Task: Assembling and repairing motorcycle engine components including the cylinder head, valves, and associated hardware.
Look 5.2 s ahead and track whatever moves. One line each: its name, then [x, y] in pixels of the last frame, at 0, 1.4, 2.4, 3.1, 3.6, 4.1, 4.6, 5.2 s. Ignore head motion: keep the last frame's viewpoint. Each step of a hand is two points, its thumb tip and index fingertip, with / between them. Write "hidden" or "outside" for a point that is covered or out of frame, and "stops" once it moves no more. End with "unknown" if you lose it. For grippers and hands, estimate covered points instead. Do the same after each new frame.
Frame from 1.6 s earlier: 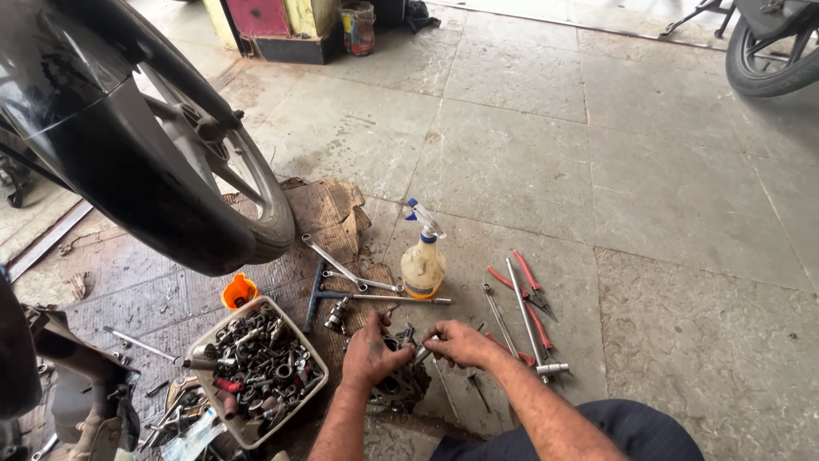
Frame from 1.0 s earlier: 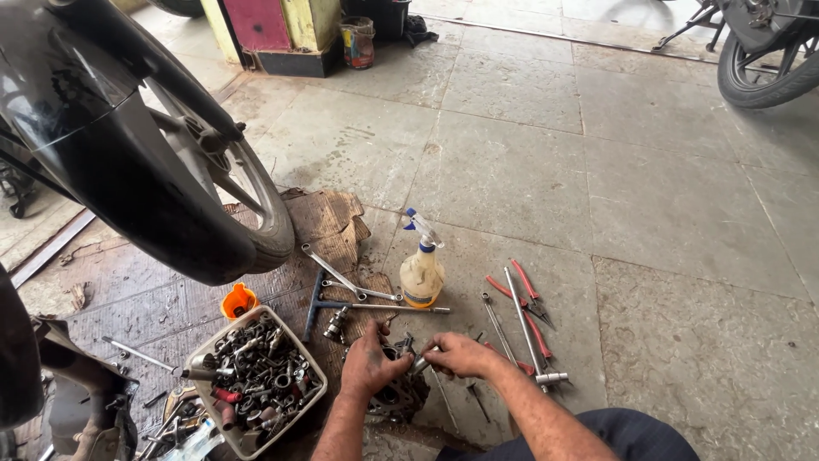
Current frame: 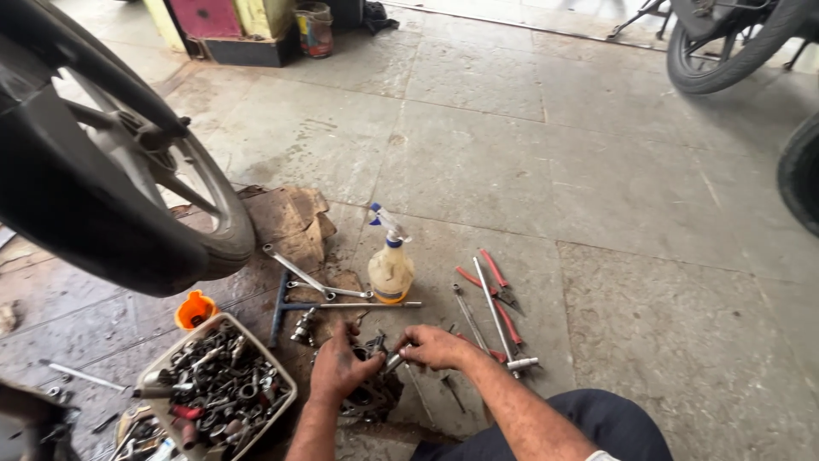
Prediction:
tubular spark plug socket: [398, 359] [394, 350] [390, 353] [394, 353] [403, 329] [403, 324] [394, 335] [347, 329]
spark plug: hidden hidden hidden hidden [396, 335] [392, 331] [390, 323] [345, 320]
left hand: [383, 358]/[353, 329] [378, 353]/[347, 324] [374, 359]/[346, 331] [374, 362]/[347, 333] [373, 349]/[352, 355] [363, 389]/[356, 382] [368, 385]/[353, 381] [370, 386]/[352, 394]
right hand: [407, 352]/[405, 353] [402, 340]/[404, 345] [401, 341]/[398, 343] [411, 354]/[401, 352] [416, 329]/[405, 329] [414, 321]/[402, 322] [408, 335]/[398, 327] [361, 322]/[358, 320]

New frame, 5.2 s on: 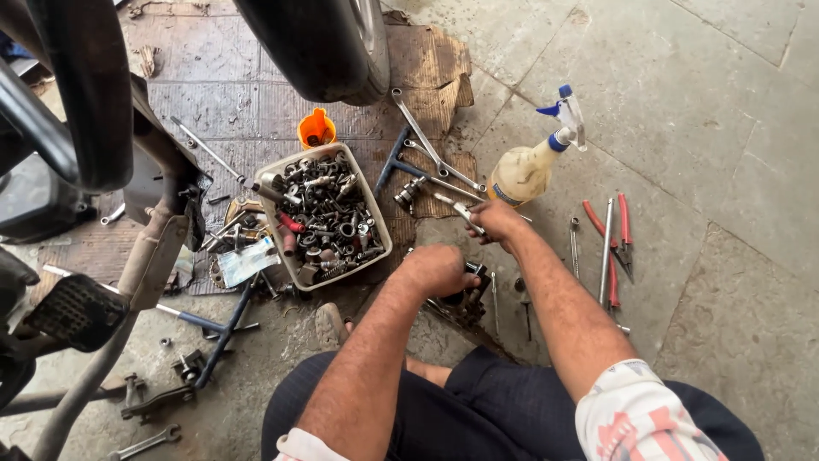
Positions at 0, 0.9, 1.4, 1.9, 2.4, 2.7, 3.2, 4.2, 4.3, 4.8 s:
metal cylinder head: [463, 289] [474, 296] [475, 295] [471, 296] [465, 296] [467, 296] [475, 293] [478, 297] stops
tubular spark plug socket: [473, 222] [546, 261] [545, 270] stops
short steel camshaft: [409, 192] [409, 192] [409, 192] [409, 192] [409, 192] [409, 192] [409, 192] [425, 200] [423, 202] hidden
left hand: [476, 286]/[451, 283] [483, 285]/[460, 280] [481, 285]/[461, 279] [482, 286]/[457, 280] [478, 287]/[457, 278] [484, 288]/[457, 280] [486, 286]/[460, 282] [491, 287]/[465, 284] [492, 286]/[465, 283] [493, 287]/[472, 287]
right hand: [472, 219]/[467, 216] [546, 276]/[535, 269] [524, 290]/[522, 289] [518, 285]/[524, 285] [430, 203]/[433, 197] [507, 234]/[505, 231] [552, 274]/[559, 260] [430, 198]/[433, 196] [429, 200]/[433, 197] [402, 204]/[406, 199]

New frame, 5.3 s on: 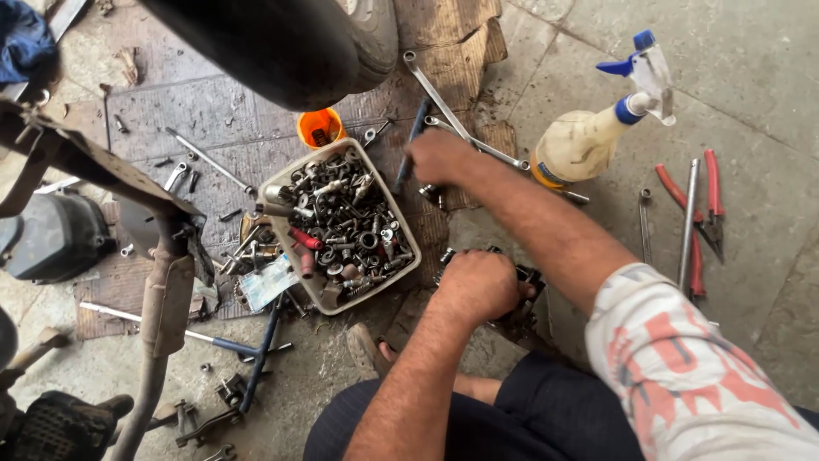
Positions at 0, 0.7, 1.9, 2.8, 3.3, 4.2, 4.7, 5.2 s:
metal cylinder head: [518, 295] [515, 295] [514, 307] [498, 299] [501, 296] [486, 277] stops
left hand: [534, 294]/[501, 289] [536, 297]/[506, 290] [531, 299]/[504, 292] [519, 254]/[491, 255] [514, 256]/[493, 258] [500, 264]/[462, 226] [496, 250]/[466, 234] [487, 241]/[469, 233]
right hand: [422, 171]/[411, 167] [398, 130]/[386, 127] [613, 245]/[609, 232] [720, 294]/[717, 282] [591, 271]/[590, 263] [590, 271]/[590, 257] [542, 290]/[541, 258] [509, 307]/[516, 263]

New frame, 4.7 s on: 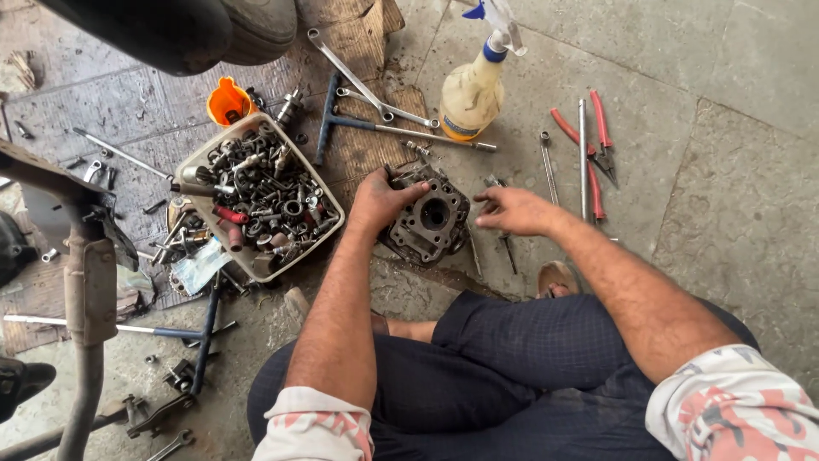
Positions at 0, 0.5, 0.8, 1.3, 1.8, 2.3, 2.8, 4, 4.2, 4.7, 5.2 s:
metal cylinder head: [426, 216] [425, 219] [423, 216] [417, 211] [476, 187] [534, 193] [544, 196] [430, 182] [420, 187] [431, 180] [424, 167]
thin flat metal scraper: [475, 255] [475, 255] [475, 255] [475, 255] [475, 255] [475, 255] [475, 255] [475, 255] [475, 255] [500, 215] [526, 174]
left hand: [428, 190]/[403, 183] [420, 183]/[407, 183] [409, 174]/[391, 181] [396, 167]/[366, 185] [487, 210]/[459, 167] [527, 235]/[499, 183] [531, 246]/[506, 197] [439, 215]/[427, 178] [425, 215]/[418, 179] [433, 207]/[426, 168] [427, 190]/[411, 155]
right hand: [479, 223]/[477, 199] [456, 247]/[458, 209] [475, 234]/[461, 202] [459, 246]/[459, 201] [502, 214]/[486, 173] [570, 232]/[574, 175] [575, 230]/[588, 178] [518, 197]/[510, 173] [495, 217]/[500, 213] [476, 239]/[481, 237] [523, 175]/[520, 171]

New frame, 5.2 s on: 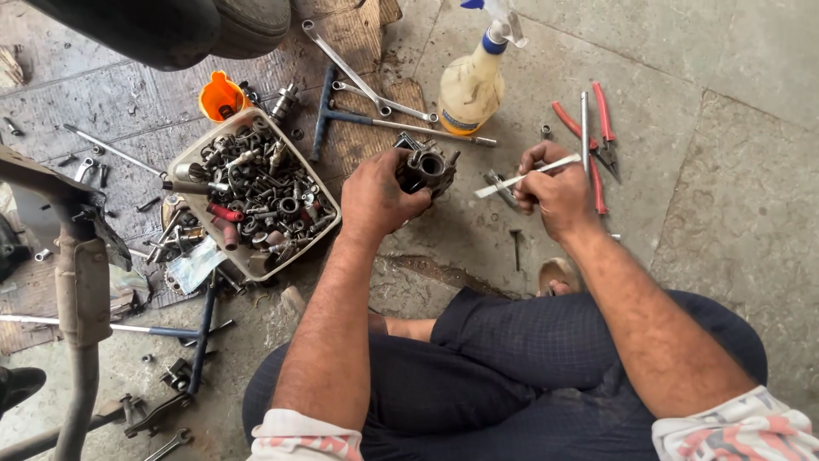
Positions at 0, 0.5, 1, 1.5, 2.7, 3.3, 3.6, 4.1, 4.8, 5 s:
metal cylinder head: [421, 169] [419, 170] [419, 167] [423, 171] [429, 173] [426, 179] [433, 191] stops
thin flat metal scraper: [527, 175] [466, 187] [458, 182] [445, 179] [364, 110] [364, 115] [537, 211] [578, 185] [532, 213] [527, 215]
left hand: [424, 193]/[408, 157] [423, 195]/[406, 158] [422, 195]/[405, 158] [424, 195]/[412, 160] [437, 204]/[423, 175] [436, 206]/[423, 168] [439, 222]/[425, 182] [441, 225]/[432, 193] stops
right hand: [523, 177]/[521, 173] [477, 194]/[458, 179] [472, 195]/[453, 176] [458, 199]/[445, 169] [369, 116]/[372, 106] [379, 121]/[375, 109] [545, 217]/[541, 203] [585, 196]/[585, 184] [546, 221]/[543, 214] [540, 222]/[536, 212]

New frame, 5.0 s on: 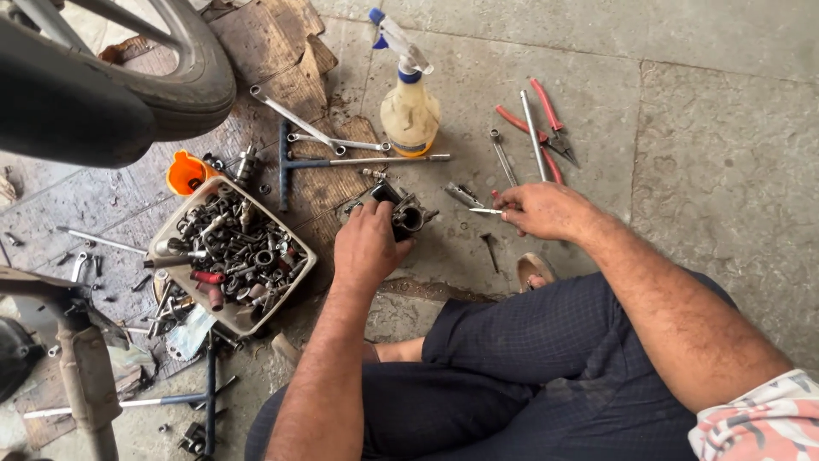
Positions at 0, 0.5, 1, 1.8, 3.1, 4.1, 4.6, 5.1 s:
thin flat metal scraper: [493, 211] [453, 223] [444, 236] [434, 250] [438, 237] [439, 241] [448, 228] [432, 236]
left hand: [409, 246]/[388, 215] [410, 250]/[395, 215] [408, 256]/[396, 221] [407, 260]/[394, 226] [407, 258]/[393, 225] [406, 261]/[394, 230] [401, 257]/[388, 225] [398, 259]/[384, 221]
right hand: [503, 216]/[501, 207] [464, 229]/[465, 218] [455, 246]/[460, 237] [444, 262]/[446, 254] [447, 247]/[456, 241] [450, 246]/[465, 250] [457, 234]/[463, 229] [443, 244]/[448, 237]

